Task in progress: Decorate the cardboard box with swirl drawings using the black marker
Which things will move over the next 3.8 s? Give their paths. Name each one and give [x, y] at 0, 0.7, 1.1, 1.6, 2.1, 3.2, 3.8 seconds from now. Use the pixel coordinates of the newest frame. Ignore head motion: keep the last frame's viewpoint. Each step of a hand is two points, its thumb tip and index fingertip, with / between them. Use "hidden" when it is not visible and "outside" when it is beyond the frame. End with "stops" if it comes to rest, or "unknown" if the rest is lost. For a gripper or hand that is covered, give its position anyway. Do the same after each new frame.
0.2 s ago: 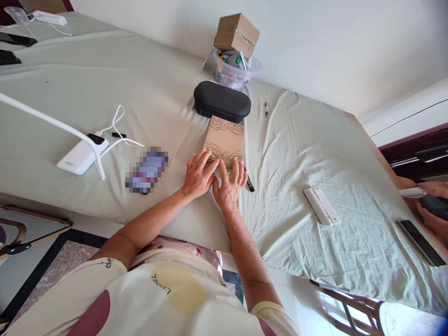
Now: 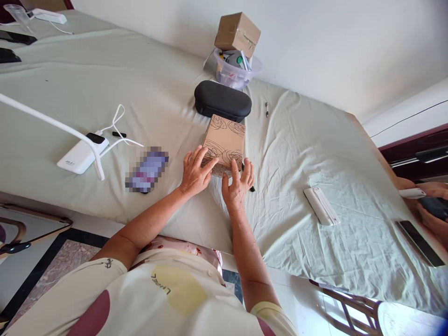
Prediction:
cardboard box with black swirl drawings: [225, 144] [214, 140] [227, 151] [224, 152] [221, 149] [224, 145] [224, 147]
black marker: [251, 186] [251, 186] [251, 186] hidden hidden hidden [246, 173]
left hand: [208, 169]/[217, 159] [211, 167]/[206, 150] [204, 165]/[209, 160] [198, 160]/[202, 155] [203, 158]/[195, 142] [197, 157]/[193, 146] [192, 163]/[194, 148]
right hand: [225, 173]/[231, 160] [207, 182]/[207, 168] [202, 182]/[203, 167] [234, 172]/[240, 160] [236, 172]/[242, 161] [238, 173]/[238, 171] [245, 177]/[248, 168]

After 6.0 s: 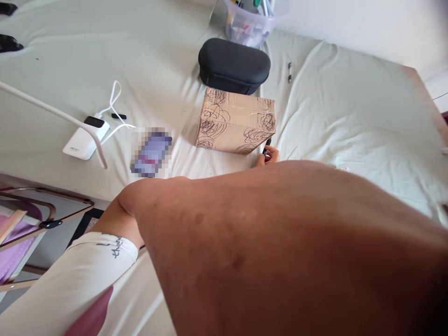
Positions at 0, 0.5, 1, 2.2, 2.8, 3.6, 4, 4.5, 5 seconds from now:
black marker: hidden [265, 151] [267, 148] [250, 139] [243, 147] [214, 167] [215, 147] [211, 156] [267, 150]

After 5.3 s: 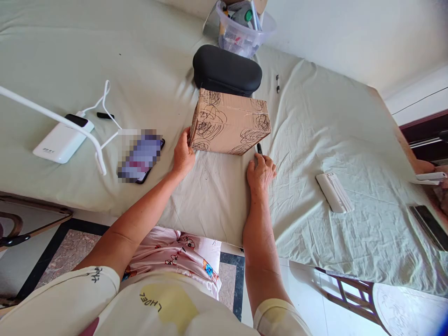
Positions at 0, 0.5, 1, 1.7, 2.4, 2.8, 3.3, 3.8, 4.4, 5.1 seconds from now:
cardboard box with black swirl drawings: [229, 122] [228, 122] [222, 129] [228, 130] [228, 141] [228, 141] [229, 140] [231, 134] [226, 128] [230, 123]
left hand: [189, 144]/[190, 128] [190, 139]/[178, 119] [194, 147]/[185, 122] [212, 148]/[200, 131] [201, 144]/[200, 135] [204, 147]/[202, 130] [206, 147]/[202, 130] [202, 143]/[191, 123] unknown
right hand: [252, 163]/[254, 154] [245, 163]/[258, 145] [238, 158]/[251, 146] [241, 160]/[253, 152] [257, 165]/[259, 156] [250, 165]/[263, 153] [248, 164]/[263, 153] [249, 163]/[265, 157] [251, 158]/[263, 156] [232, 160]/[241, 149]

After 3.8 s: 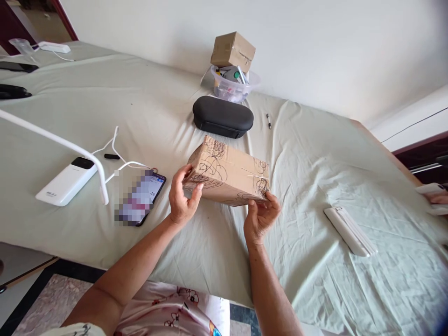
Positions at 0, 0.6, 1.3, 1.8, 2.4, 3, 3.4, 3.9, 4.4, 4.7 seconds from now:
cardboard box with black swirl drawings: [227, 172] [223, 164] [226, 160] [224, 173] [230, 167] [225, 170] [230, 170] [234, 177] [227, 167] [226, 165]
right hand: [249, 200]/[264, 195] [250, 196]/[262, 192] [231, 196]/[240, 185] [242, 199]/[262, 184] [246, 193]/[254, 185] [235, 198]/[266, 184] [226, 193]/[237, 182] [260, 195]/[273, 187] [238, 196]/[240, 195] [245, 195]/[256, 184]

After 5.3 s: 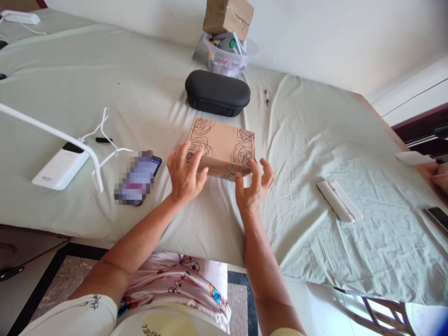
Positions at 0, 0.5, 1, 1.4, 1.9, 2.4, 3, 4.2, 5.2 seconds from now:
cardboard box with black swirl drawings: [221, 148] [221, 147] [219, 146] [221, 147] [221, 146] [225, 149] [219, 142] [207, 132] [209, 133]
left hand: [206, 168]/[200, 149] [204, 170]/[210, 155] [194, 162]/[184, 147] [196, 163]/[190, 154] [203, 164]/[184, 146] [209, 173]/[187, 151] [201, 166]/[188, 144] [209, 170]/[176, 144] [211, 173]/[192, 146]
right hand: [237, 172]/[246, 160] [232, 173]/[233, 161] [230, 173]/[246, 161] [230, 175]/[239, 169] [236, 173]/[247, 161] [219, 174]/[257, 163] [240, 174]/[260, 159] [210, 185]/[213, 169] [199, 191]/[199, 180]

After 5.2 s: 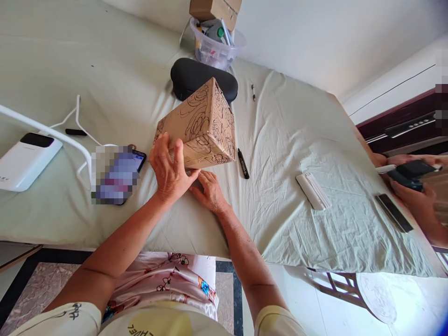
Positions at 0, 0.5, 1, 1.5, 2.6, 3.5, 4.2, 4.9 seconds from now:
cardboard box with black swirl drawings: [197, 126] [199, 140] [198, 140] [196, 139] [190, 134] stops
black marker: [243, 163] [243, 163] [243, 163] [243, 163] [237, 168] [240, 175] [237, 163] [230, 160]
left hand: [200, 167]/[180, 140] [194, 167]/[207, 153] [199, 171]/[207, 151] [198, 171]/[206, 150] [189, 164]/[196, 144] [191, 163]/[190, 141] [168, 178]/[171, 166] [132, 187]/[110, 173]
right hand: [188, 187]/[187, 175] [226, 173]/[247, 151] [217, 165]/[227, 155] [219, 162]/[224, 152] [230, 172]/[236, 168] [240, 173]/[234, 172] [230, 169]/[232, 161] [230, 169]/[237, 158]

